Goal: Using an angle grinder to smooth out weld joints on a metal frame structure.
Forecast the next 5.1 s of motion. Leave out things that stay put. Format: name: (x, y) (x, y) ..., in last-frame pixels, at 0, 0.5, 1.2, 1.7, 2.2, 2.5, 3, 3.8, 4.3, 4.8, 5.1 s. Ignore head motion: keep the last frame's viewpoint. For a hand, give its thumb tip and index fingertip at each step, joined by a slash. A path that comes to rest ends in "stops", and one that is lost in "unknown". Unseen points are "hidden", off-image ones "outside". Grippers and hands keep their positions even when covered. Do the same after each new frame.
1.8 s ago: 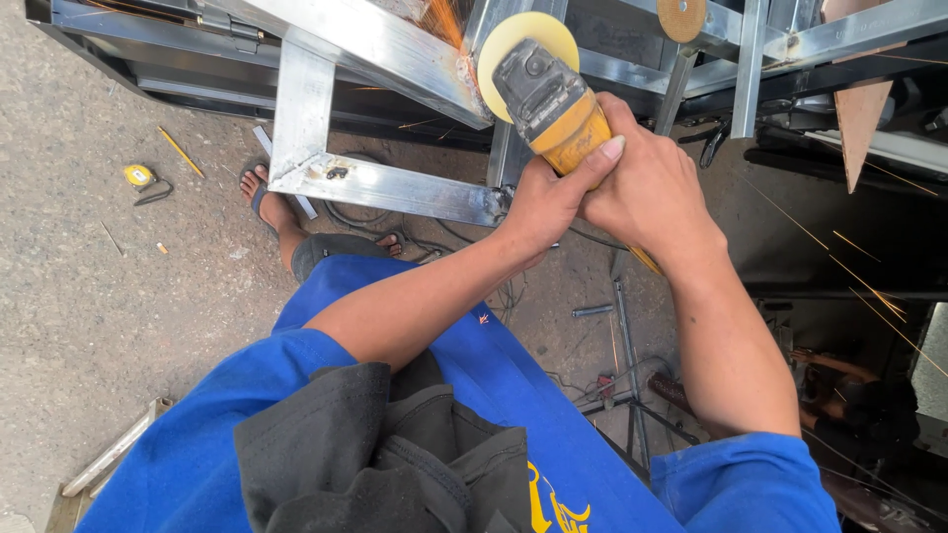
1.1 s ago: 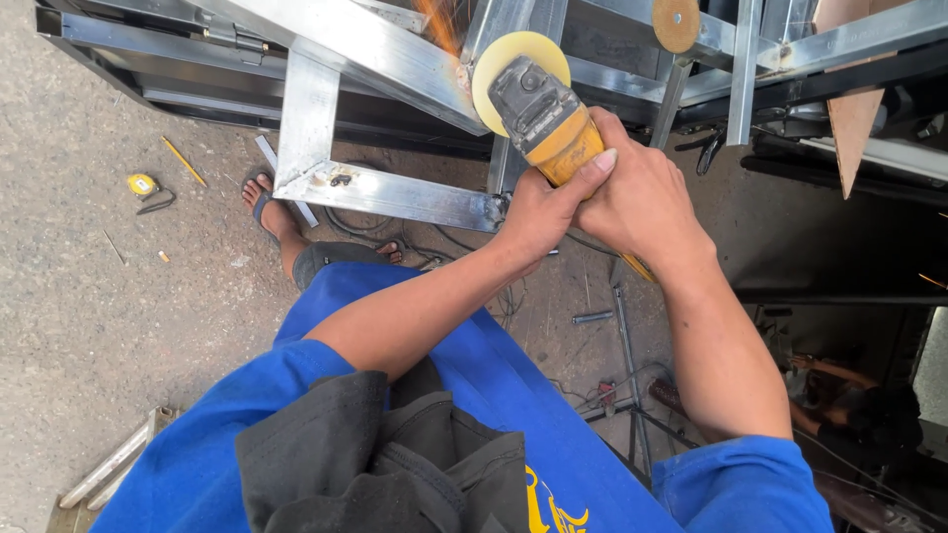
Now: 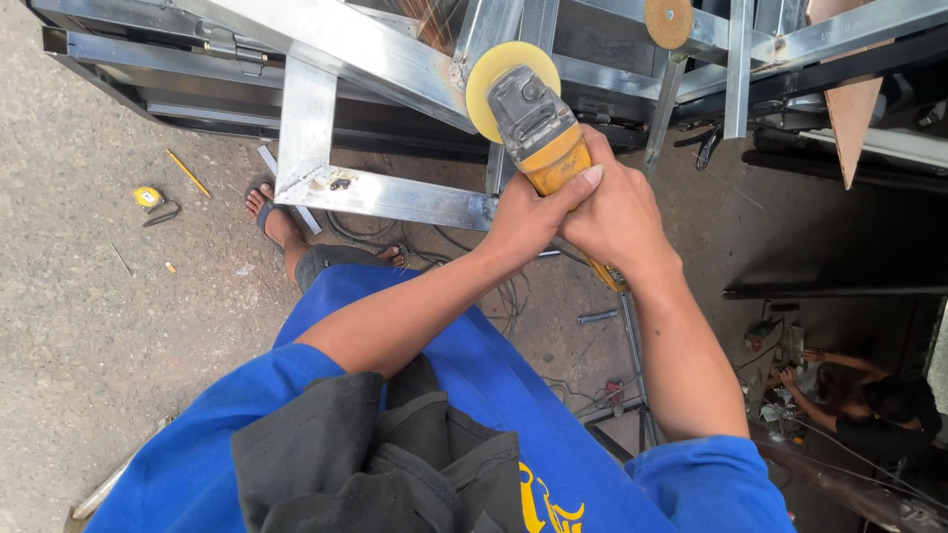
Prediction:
yellow angle grinder: (555, 160) (555, 161) (555, 186) (397, 143) outside outside outside outside outside outside outside
left hand: (608, 171)/(576, 163) (612, 172)/(573, 155) (604, 201)/(559, 180) (404, 142)/(425, 147) outside/(297, 3) outside outside outside outside outside outside
right hand: (554, 210)/(571, 133) (546, 205)/(569, 134) (527, 222)/(574, 168) (338, 194)/(436, 131) (105, 47)/outside outside outside outside outside outside outside

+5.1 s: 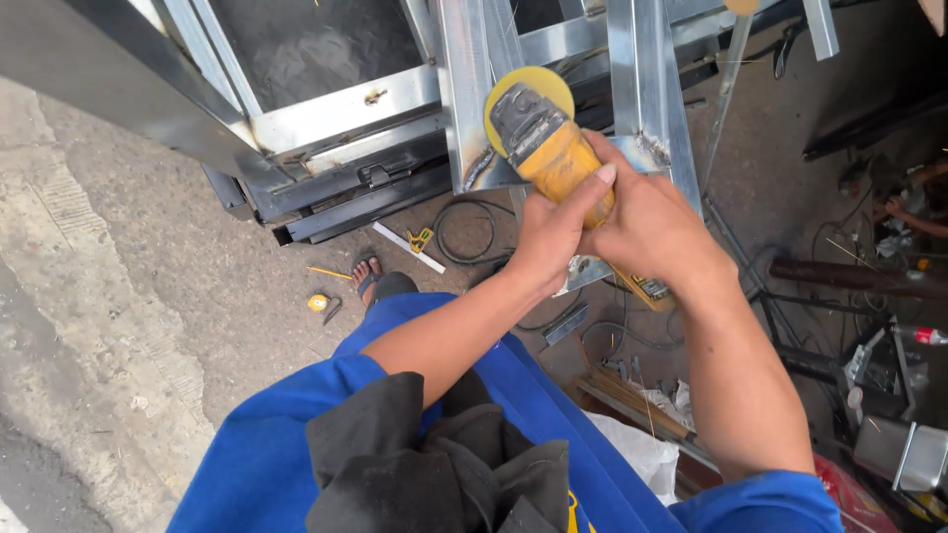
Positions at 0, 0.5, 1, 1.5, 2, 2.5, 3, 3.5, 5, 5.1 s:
yellow angle grinder: (567, 172) (566, 178) (571, 193) (568, 172) (568, 173) (561, 174) (554, 181) (545, 179) stops
left hand: (615, 168)/(591, 169) (618, 176)/(594, 172) (625, 189)/(595, 184) (623, 173)/(593, 168) (620, 175)/(594, 169) (611, 172)/(587, 168) (609, 178)/(583, 174) (602, 173)/(573, 168) (588, 182)/(588, 165) (590, 178)/(594, 162)
right hand: (561, 244)/(581, 140) (565, 251)/(581, 144) (574, 263)/(583, 158) (559, 248)/(577, 138) (573, 249)/(584, 138) (564, 253)/(572, 139) (561, 260)/(568, 148) (550, 253)/(547, 142) (571, 251)/(543, 142) (582, 245)/(550, 134)

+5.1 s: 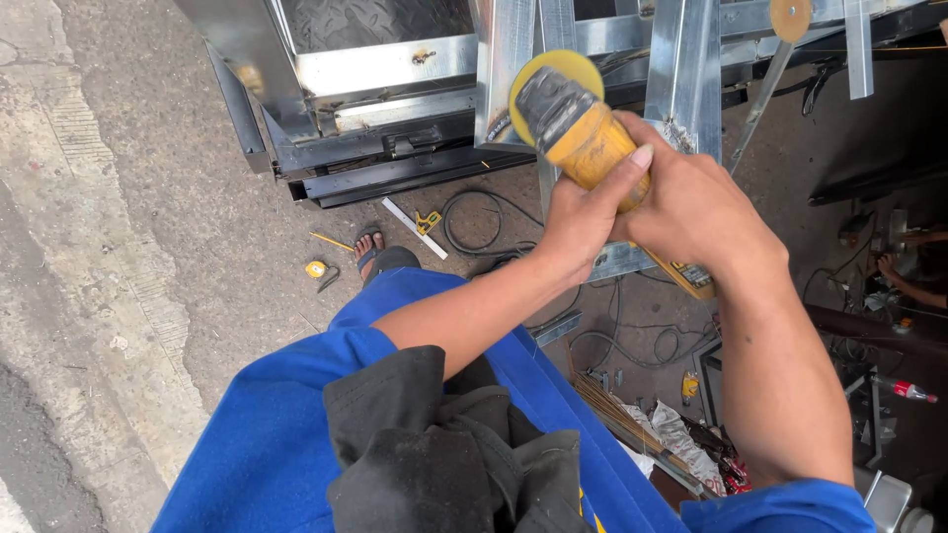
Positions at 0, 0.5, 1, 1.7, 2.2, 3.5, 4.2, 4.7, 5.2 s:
yellow angle grinder: (595, 152) (600, 148) (594, 138) (589, 120) (589, 128) (590, 126) (595, 111) (579, 108) (582, 130)
left hand: (641, 159)/(642, 148) (644, 150)/(649, 146) (641, 144)/(638, 135) (631, 126)/(634, 124) (632, 133)/(633, 128) (630, 133)/(626, 122) (637, 115)/(640, 113) (627, 113)/(625, 100) (627, 132)/(624, 122)
right hand: (624, 223)/(607, 111) (623, 226)/(609, 112) (618, 214)/(608, 95) (602, 187)/(608, 74) (615, 198)/(605, 82) (607, 199)/(601, 80) (613, 171)/(604, 67) (611, 173)/(592, 59) (611, 192)/(593, 84)

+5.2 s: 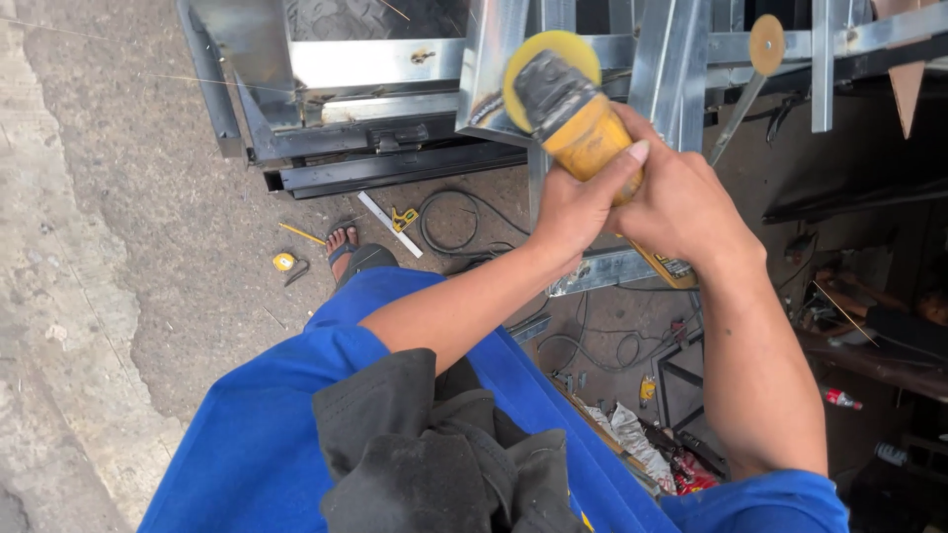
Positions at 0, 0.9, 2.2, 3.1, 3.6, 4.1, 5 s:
yellow angle grinder: (591, 147) (662, 312) (645, 387) (586, 336) (601, 322) (610, 309) (624, 294)
left hand: (636, 153)/(631, 142) (489, 30)/(468, 44) (608, 208)/(565, 222) (627, 366)/(610, 352) (658, 345)/(618, 342) (667, 327)/(628, 326) (683, 305)/(638, 311)
right hand: (618, 212)/(606, 102) (634, 332)/(640, 296) (618, 398)/(639, 380) (551, 342)/(585, 339) (574, 333)/(593, 334) (582, 319)/(601, 323) (608, 298)/(616, 303)

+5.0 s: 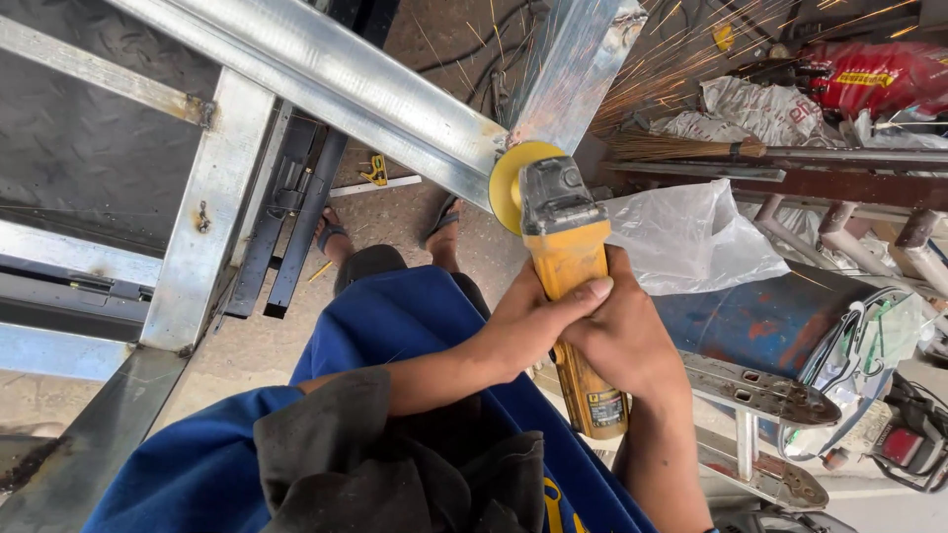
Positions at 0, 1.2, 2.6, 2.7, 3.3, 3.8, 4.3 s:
yellow angle grinder: (570, 271) (570, 256) (577, 283) (573, 271) (579, 283) (578, 281) (594, 283)
left hand: (624, 282)/(600, 252) (624, 256)/(602, 245) (640, 287)/(608, 271) (635, 275)/(603, 258) (641, 291)/(608, 272) (642, 289)/(612, 271) (651, 290)/(624, 271)
right hand: (557, 304)/(575, 259) (559, 287)/(582, 247) (558, 322)/(575, 276) (559, 303)/(574, 260) (564, 325)/(579, 277) (567, 312)/(579, 273) (571, 313)/(587, 275)

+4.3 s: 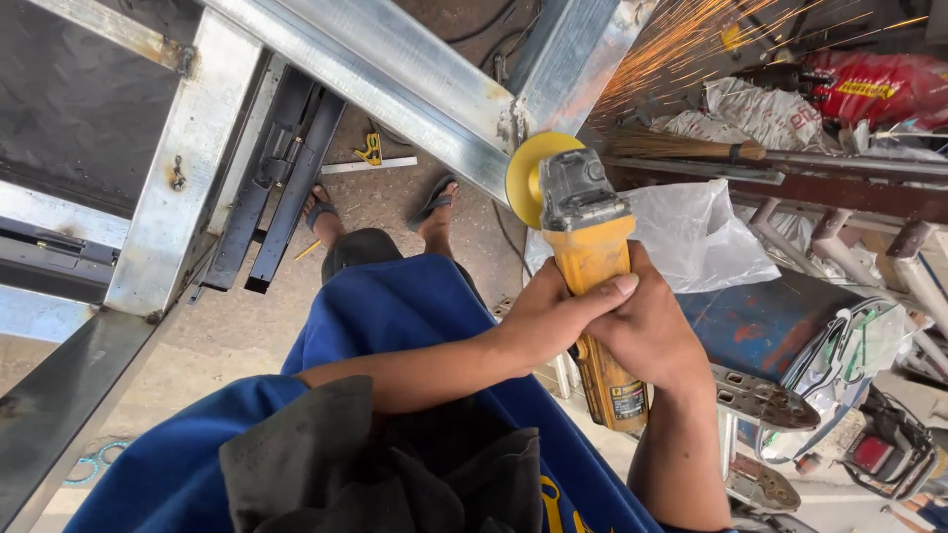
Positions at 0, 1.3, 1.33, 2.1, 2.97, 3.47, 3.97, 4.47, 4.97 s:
yellow angle grinder: (592, 266) (576, 280) (578, 283) (564, 273) (520, 265) (611, 291) (555, 271) (578, 292) (562, 286)
left hand: (654, 275)/(624, 256) (648, 300)/(606, 273) (649, 302)/(608, 276) (640, 301)/(607, 271) (541, 288)/(534, 263) unknown
right hand: (567, 297)/(585, 259) (550, 328)/(584, 266) (551, 328)/(583, 269) (551, 317)/(576, 263) (532, 330)/(548, 278) (630, 325)/(590, 296) (578, 342)/(578, 297) (549, 333)/(581, 284) (535, 322)/(562, 284)

